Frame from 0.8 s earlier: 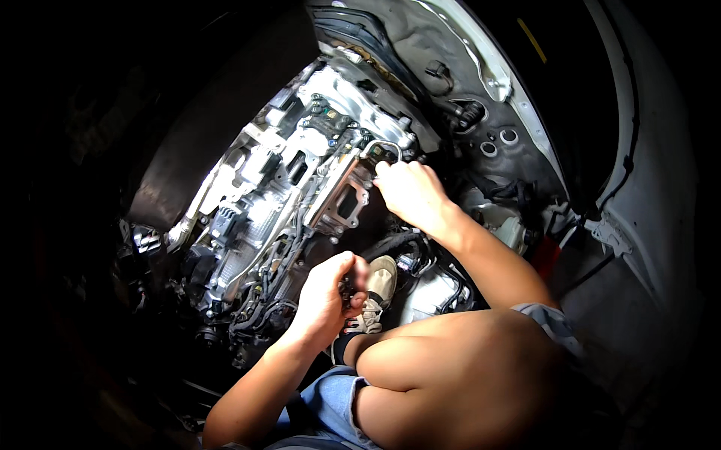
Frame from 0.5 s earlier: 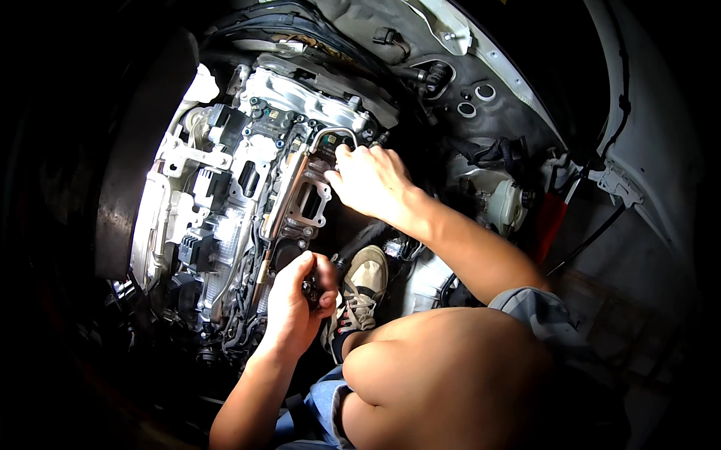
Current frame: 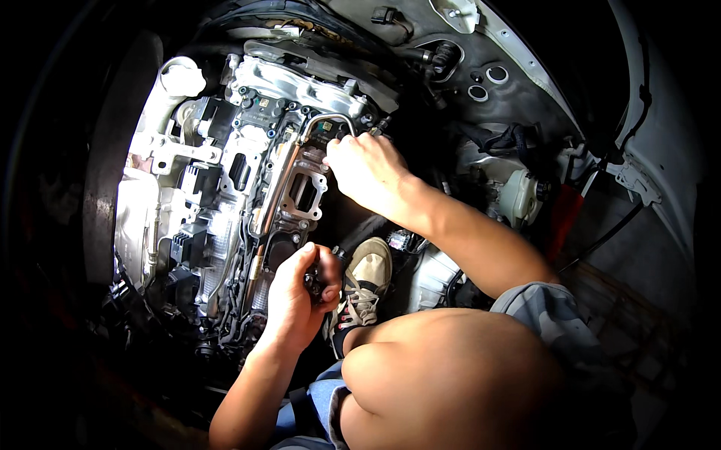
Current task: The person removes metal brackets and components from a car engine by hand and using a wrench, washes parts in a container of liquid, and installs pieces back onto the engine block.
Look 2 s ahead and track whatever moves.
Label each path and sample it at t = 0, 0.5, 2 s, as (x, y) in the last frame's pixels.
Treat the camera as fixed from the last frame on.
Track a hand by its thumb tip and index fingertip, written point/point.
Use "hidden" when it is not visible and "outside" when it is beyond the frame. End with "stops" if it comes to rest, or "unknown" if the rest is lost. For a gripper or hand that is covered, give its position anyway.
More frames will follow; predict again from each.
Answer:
left hand: (309, 240)/(324, 272) (314, 238)/(340, 263) (308, 216)/(344, 219)
right hand: (332, 166)/(337, 159) (338, 161)/(342, 153) (351, 254)/(321, 223)

